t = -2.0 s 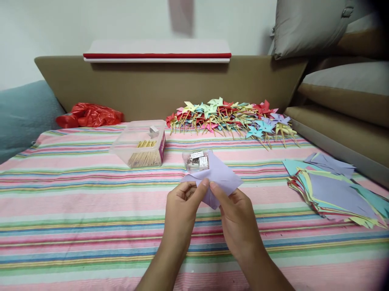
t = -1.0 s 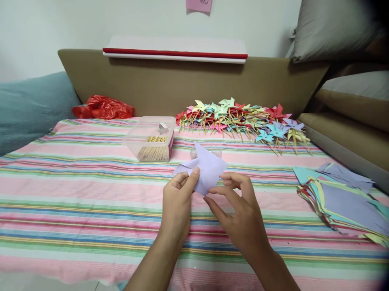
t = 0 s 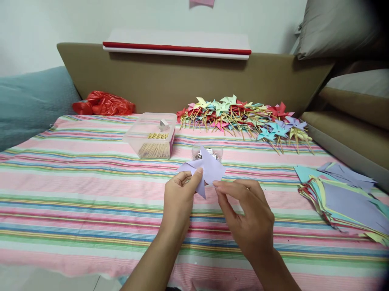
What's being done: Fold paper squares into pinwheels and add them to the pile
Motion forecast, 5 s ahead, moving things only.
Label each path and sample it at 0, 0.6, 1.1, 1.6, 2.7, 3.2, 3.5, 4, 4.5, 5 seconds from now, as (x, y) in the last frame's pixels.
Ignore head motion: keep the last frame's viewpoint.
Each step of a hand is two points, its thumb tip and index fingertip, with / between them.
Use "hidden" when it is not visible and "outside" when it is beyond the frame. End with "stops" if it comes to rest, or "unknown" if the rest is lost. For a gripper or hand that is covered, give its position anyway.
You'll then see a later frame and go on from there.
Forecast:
purple paper pinwheel: (205, 171) (212, 175) (214, 177) (216, 176) (221, 175) (216, 169) (216, 170) (224, 190) (220, 196) (229, 173)
left hand: (206, 168)/(204, 179) (217, 175)/(211, 191) (218, 176)/(213, 190) (219, 176)/(219, 185) (221, 177)/(216, 188) (212, 173)/(211, 179) (212, 172)/(209, 182) (221, 185)/(214, 195) (216, 192)/(211, 202) (222, 179)/(222, 176)
right hand: (222, 192)/(218, 189) (227, 185)/(228, 174) (230, 183)/(229, 178) (227, 182)/(228, 177) (223, 181)/(223, 184) (223, 182)/(221, 184) (222, 183)/(227, 179) (228, 187)/(215, 181) (216, 194)/(213, 194) (230, 177)/(225, 174)

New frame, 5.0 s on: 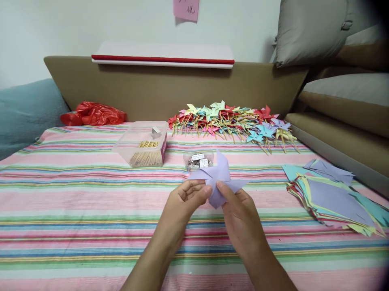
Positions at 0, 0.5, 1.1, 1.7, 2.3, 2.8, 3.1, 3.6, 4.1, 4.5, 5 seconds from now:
purple paper pinwheel: (216, 179) (211, 182) (194, 179) (197, 178) (204, 179) (205, 179) (205, 179) (200, 178) (189, 174) (190, 182) (103, 158)
left hand: (210, 185)/(211, 182) (207, 181)/(208, 189) (191, 175)/(192, 184) (198, 179)/(198, 190) (207, 182)/(204, 194) (207, 184)/(205, 193) (209, 185)/(206, 194) (200, 179)/(197, 191) (189, 174)/(185, 185) (194, 191)/(186, 206) (103, 167)/(116, 173)
right hand: (218, 182)/(214, 180) (211, 184)/(207, 182) (209, 197)/(201, 195) (212, 189)/(211, 191) (210, 186)/(214, 192) (211, 187)/(215, 194) (211, 187)/(216, 194) (213, 186)/(215, 192) (205, 188)/(214, 175) (199, 209)/(200, 202) (242, 169)/(235, 173)

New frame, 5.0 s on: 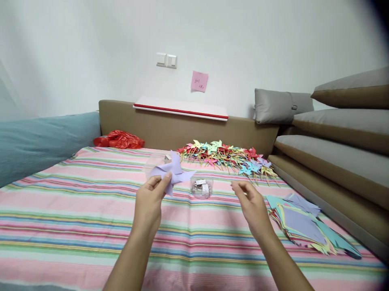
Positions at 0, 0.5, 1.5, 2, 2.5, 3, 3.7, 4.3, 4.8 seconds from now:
purple paper pinwheel: (173, 171) (167, 178) (188, 181) (206, 185) (209, 187) (215, 191) (225, 198) stops
left hand: (175, 175)/(173, 179) (167, 179)/(165, 184) (187, 181)/(186, 185) (207, 186)/(203, 192) (209, 188)/(205, 195) (216, 191)/(213, 197) (226, 198)/(225, 202) stops
right hand: (233, 185)/(230, 189) (198, 187)/(198, 184) (231, 212)/(229, 215) (233, 225)/(225, 214) (232, 222)/(224, 214) (234, 204)/(231, 203) stops

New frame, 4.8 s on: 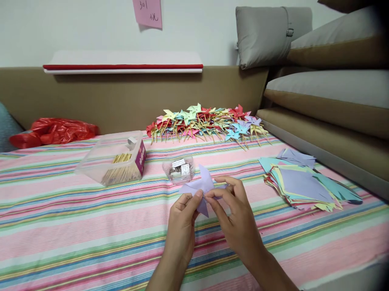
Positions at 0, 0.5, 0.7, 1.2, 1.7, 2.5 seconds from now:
purple paper pinwheel: (202, 188) (204, 188) (204, 187) (205, 188) (207, 188) (204, 206)
left hand: (202, 191)/(202, 197) (204, 191)/(202, 196) (204, 191)/(204, 195) (206, 192)/(205, 200) (208, 195)/(208, 194) (189, 203)/(203, 204)

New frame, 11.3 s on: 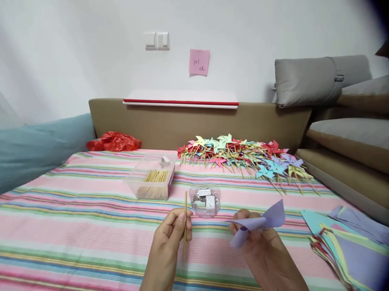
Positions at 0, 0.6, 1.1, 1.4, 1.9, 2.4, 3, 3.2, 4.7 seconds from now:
purple paper pinwheel: (257, 224) (208, 235) (207, 237) (207, 236) (208, 239) (205, 239) (207, 248) (206, 250) (234, 158)
wooden stick: (185, 225) (201, 223) (207, 229) (206, 231) (205, 230) (204, 229) (204, 237) (202, 242) (242, 188)
left hand: (184, 213)/(189, 226) (196, 226)/(200, 234) (199, 233)/(205, 247) (196, 236)/(202, 247) (195, 235)/(201, 245) (197, 231)/(199, 239) (194, 236)/(202, 241) (191, 239)/(200, 241) unknown
right hand: (249, 224)/(242, 218) (219, 234)/(212, 232) (215, 234)/(213, 232) (216, 232)/(211, 232) (215, 234)/(211, 233) (218, 233)/(211, 233) (214, 238)/(215, 236) (218, 240)/(219, 219) (248, 203)/(247, 218)

